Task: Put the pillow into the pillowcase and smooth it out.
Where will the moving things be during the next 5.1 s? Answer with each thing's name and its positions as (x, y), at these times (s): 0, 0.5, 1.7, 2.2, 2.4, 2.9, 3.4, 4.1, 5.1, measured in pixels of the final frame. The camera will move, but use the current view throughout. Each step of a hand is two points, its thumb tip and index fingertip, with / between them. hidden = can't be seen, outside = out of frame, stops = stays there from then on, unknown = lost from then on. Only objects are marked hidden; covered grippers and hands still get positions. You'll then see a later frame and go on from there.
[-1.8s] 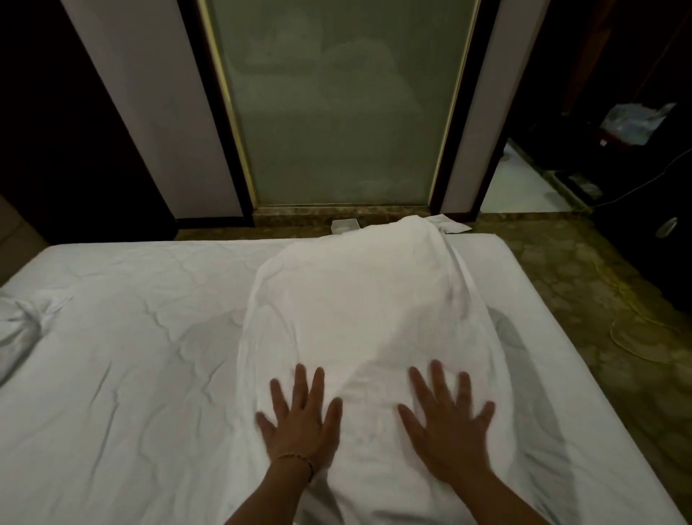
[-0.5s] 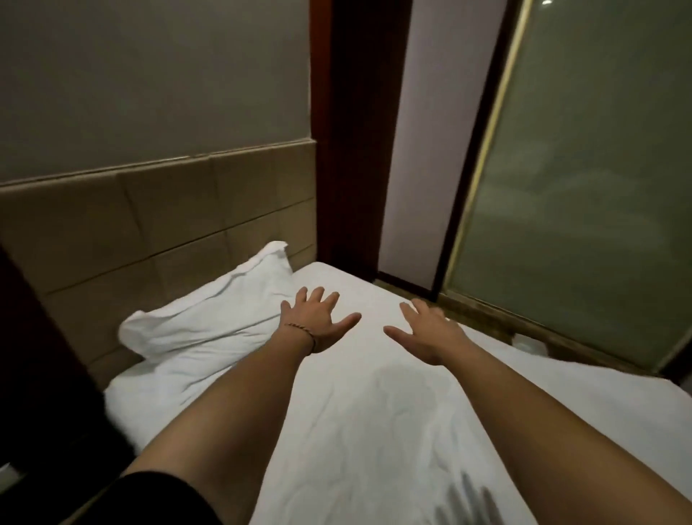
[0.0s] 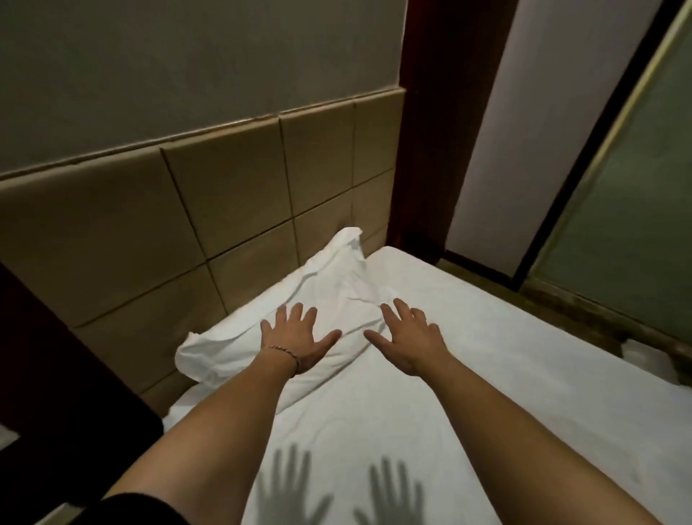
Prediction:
white pillow with flanged pillowcase: (283, 325) (283, 325) (293, 324) (385, 401) (469, 481) outside hidden outside outside
left hand: (337, 329)/(314, 305) (284, 314)/(265, 297) (283, 298)/(264, 309) (358, 302)/(337, 305) (446, 323)/(407, 318) outside unknown
right hand: (367, 330)/(383, 302) (298, 321)/(308, 303) (283, 292)/(293, 294) (378, 302)/(389, 304) (468, 322)/(474, 316) outside unknown

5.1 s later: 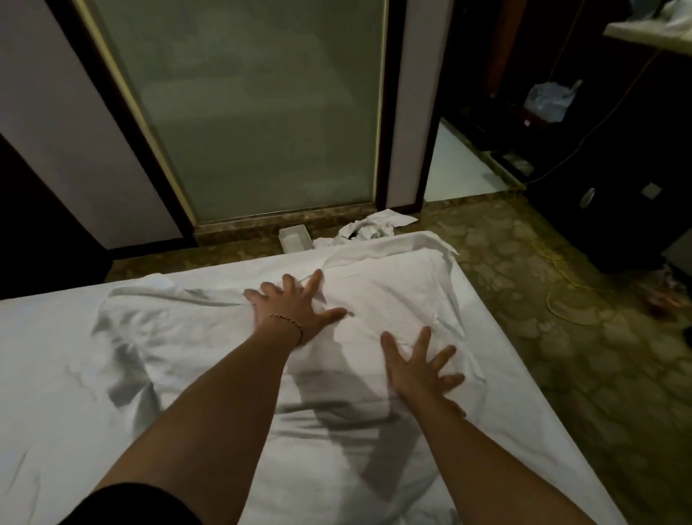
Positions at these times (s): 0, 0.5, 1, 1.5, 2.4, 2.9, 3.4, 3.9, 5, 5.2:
white pillow with flanged pillowcase: (303, 363) (312, 359) (304, 387) (325, 416) (278, 381) (286, 369) (293, 362) (281, 378) (267, 404) (263, 409)
left hand: (346, 308)/(317, 267) (343, 312)/(314, 277) (336, 328)/(306, 298) (262, 302)/(220, 315) (169, 347)/(153, 388) (234, 286)/(213, 259) (264, 326)/(239, 306) (258, 335)/(219, 317) (234, 341)/(215, 307) (250, 370)/(247, 338)
right hand: (385, 330)/(429, 329) (411, 342)/(456, 359) (402, 358)/(434, 376) (379, 258)/(417, 260) (258, 264)/(296, 242) (278, 276)/(294, 247) (333, 305)/(349, 281) (295, 315)/(311, 286) (280, 318)/(297, 288) (275, 368)/(281, 328)

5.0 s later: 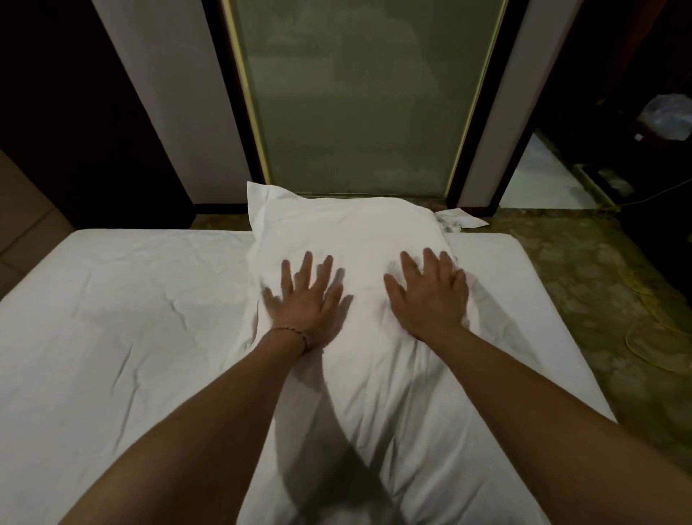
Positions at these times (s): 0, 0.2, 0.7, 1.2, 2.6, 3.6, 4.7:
white pillow with flanged pillowcase: (365, 352) (360, 355) (360, 385) (369, 382) (357, 328) (358, 341) (360, 344)
left hand: (345, 288)/(330, 255) (354, 317)/(351, 289) (363, 339)/(354, 304) (328, 341)/(313, 308) (324, 293)/(277, 272) (305, 312)/(258, 314) (319, 328)/(261, 327)
right hand: (390, 276)/(406, 252) (379, 320)/(385, 287) (379, 341)/(387, 308) (424, 353)/(434, 318) (388, 297)/(434, 261) (408, 311)/(454, 318) (404, 327)/(452, 332)

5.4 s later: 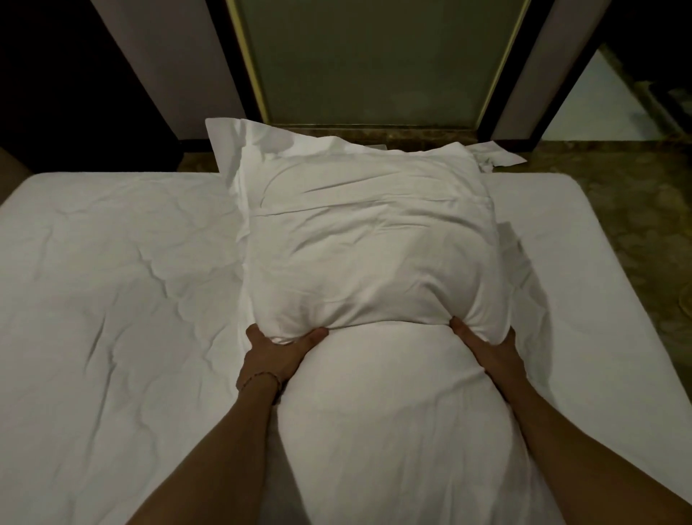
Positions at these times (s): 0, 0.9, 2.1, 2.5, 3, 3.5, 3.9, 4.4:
white pillow with flanged pillowcase: (384, 341) (100, 394) outside outside outside outside outside outside
left hand: (326, 326)/(260, 325) outside outside outside outside outside outside outside
right hand: (453, 318)/(502, 318) (188, 357)/(361, 334) outside outside outside outside outside outside

